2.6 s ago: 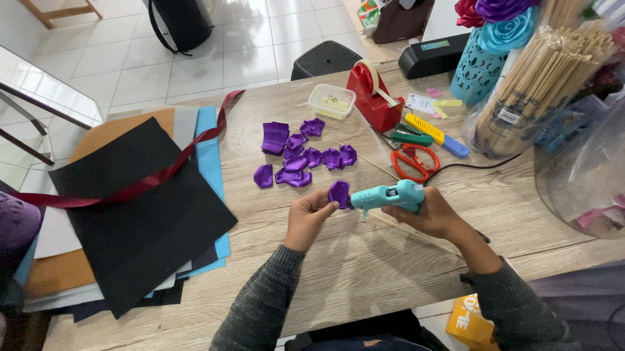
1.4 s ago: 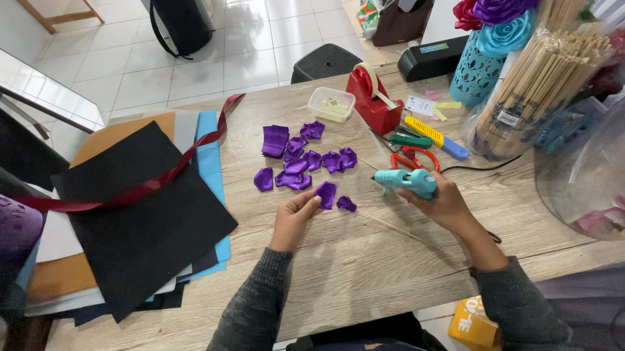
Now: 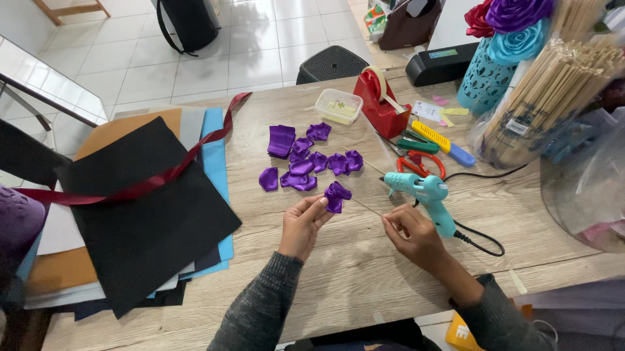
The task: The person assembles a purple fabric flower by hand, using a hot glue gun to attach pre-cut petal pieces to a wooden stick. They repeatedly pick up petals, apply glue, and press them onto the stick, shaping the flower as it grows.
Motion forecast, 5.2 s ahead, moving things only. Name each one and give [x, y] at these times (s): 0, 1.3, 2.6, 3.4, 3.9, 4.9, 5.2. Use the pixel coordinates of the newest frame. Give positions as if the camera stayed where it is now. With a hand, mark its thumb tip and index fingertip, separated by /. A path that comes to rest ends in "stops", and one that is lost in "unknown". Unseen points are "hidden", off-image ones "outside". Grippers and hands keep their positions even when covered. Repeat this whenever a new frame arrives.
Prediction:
purple fabric flower on wooden stick: [339, 192] [339, 198] [338, 198] [337, 203] [338, 207] stops
left hand: [327, 199]/[328, 195] [322, 214]/[322, 193] [339, 211]/[340, 201] [338, 210]/[339, 205] [338, 214]/[339, 207] stops
right hand: [382, 219]/[384, 220] [383, 222]/[385, 226] [382, 221]/[386, 226] [380, 227]/[384, 234] stops

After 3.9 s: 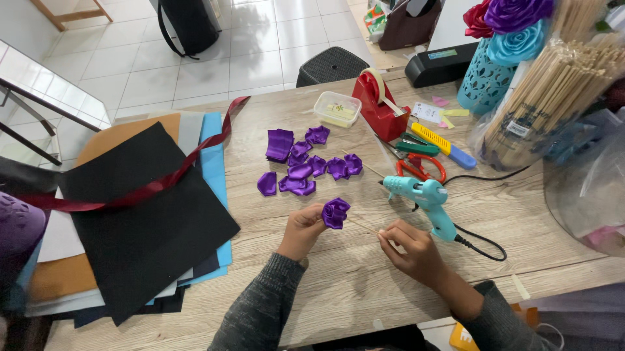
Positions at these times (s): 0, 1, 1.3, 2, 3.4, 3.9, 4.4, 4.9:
left hand: [336, 220]/[337, 213] [338, 223]/[337, 218] [340, 223]/[338, 218] [320, 223]/[323, 186] [331, 215]/[333, 197] [333, 214]/[331, 197] [331, 212]/[330, 197] [324, 222]/[330, 188]
right hand: [377, 235]/[383, 242] [376, 237]/[382, 244] [375, 237]/[379, 243] [382, 230]/[385, 235] [356, 225]/[342, 212] [359, 226]/[337, 214] [362, 228]/[339, 213] [371, 224]/[348, 205]

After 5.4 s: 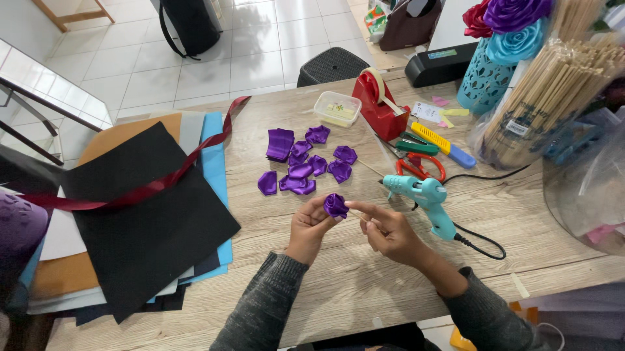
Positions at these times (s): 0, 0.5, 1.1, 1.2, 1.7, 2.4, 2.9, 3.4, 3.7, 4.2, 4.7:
purple fabric flower on wooden stick: [335, 206] [335, 204] [333, 205] [334, 205] [333, 205] [320, 201] [317, 200] [319, 198] [319, 199] [327, 194] [322, 204]
left hand: [342, 219]/[333, 195] [342, 219]/[334, 199] [344, 217]/[323, 190] [345, 216]/[323, 189] [343, 214]/[325, 190] [326, 207]/[311, 189] [324, 206]/[310, 189] [326, 205]/[308, 186] [326, 205]/[309, 189] [336, 211]/[332, 197] [335, 209]/[336, 202]
right hand: [371, 225]/[350, 205] [370, 225]/[349, 204] [369, 227]/[346, 205] [368, 227]/[345, 205] [367, 230]/[345, 207] [375, 242]/[373, 239] [374, 242]/[369, 245] [376, 241]/[373, 245] [375, 241]/[372, 246] [385, 235]/[375, 232] [382, 237]/[372, 238]

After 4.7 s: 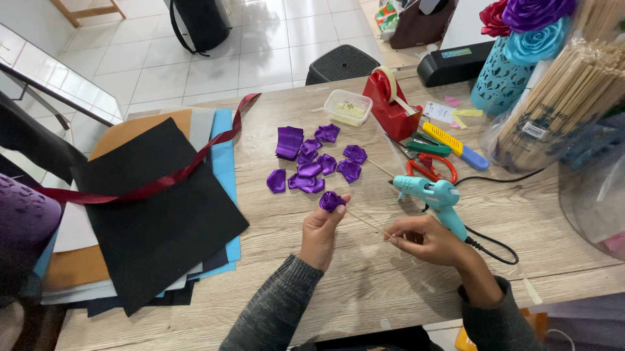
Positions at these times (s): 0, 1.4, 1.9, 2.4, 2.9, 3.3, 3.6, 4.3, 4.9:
purple fabric flower on wooden stick: [332, 202] [373, 194] [336, 185] [300, 191] [328, 183] [375, 195] [375, 195] [371, 196] [366, 201]
left hand: [345, 207]/[346, 201] [299, 175]/[306, 180] [298, 158]/[308, 156] [273, 189]/[303, 179] [318, 197]/[332, 168] [371, 197]/[379, 175] [368, 197]/[374, 180] [367, 204]/[372, 183] [366, 205]/[373, 183]
right hand: [393, 237]/[382, 238] [402, 221]/[394, 218] [397, 222]/[390, 221] [369, 206]/[359, 193] [450, 181]/[448, 172] [385, 206]/[386, 184] [385, 201]/[383, 182] [382, 200]/[378, 182] [378, 205]/[376, 186]

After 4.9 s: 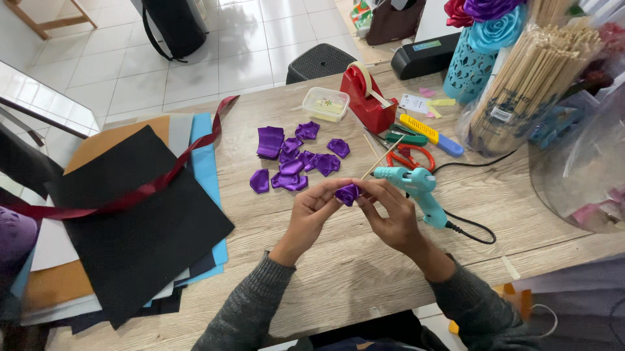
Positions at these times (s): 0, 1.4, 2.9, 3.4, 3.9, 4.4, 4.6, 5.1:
purple fabric flower on wooden stick: [347, 194] [333, 199] [321, 223] [333, 220] stops
purple satin petal: [338, 148] [338, 148] [338, 148] [338, 148] [338, 148] [312, 172] [309, 163] [317, 183]
left hand: [345, 198]/[351, 176] [320, 201]/[331, 188] [330, 179]/[322, 173] [328, 186]/[312, 176] [315, 179]/[309, 172] [324, 169]/[309, 168] [302, 167]/[308, 157] [314, 172]/[322, 175]
right hand: [357, 197]/[354, 178] [337, 206]/[337, 188] [338, 208]/[332, 201] [351, 207]/[338, 197] [418, 188]/[458, 166] [406, 202]/[415, 199] [405, 199]/[412, 197] [409, 197]/[417, 192]

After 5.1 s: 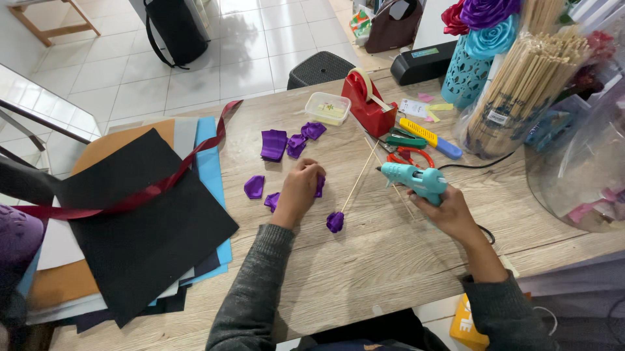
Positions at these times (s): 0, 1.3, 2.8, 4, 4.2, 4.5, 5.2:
turquoise hot glue gun: [421, 181] [418, 188] [400, 188] [407, 175] [408, 174] [411, 181] [415, 185]
purple satin petal: [319, 181] [327, 169] stops
purple satin petal: hidden [294, 165] [346, 183] [348, 187] [346, 186] [327, 180] [295, 195]
left hand: [315, 173]/[323, 176] [292, 165]/[284, 153] [347, 194]/[343, 178] [350, 196]/[348, 180] [345, 193]/[344, 180] [326, 186]/[323, 176] [300, 199]/[297, 187]
right hand: [408, 196]/[416, 192] [339, 172]/[344, 157] [389, 200]/[400, 211] [392, 185]/[405, 201] [393, 184]/[404, 195] [397, 196]/[421, 190] [340, 210]/[331, 210]

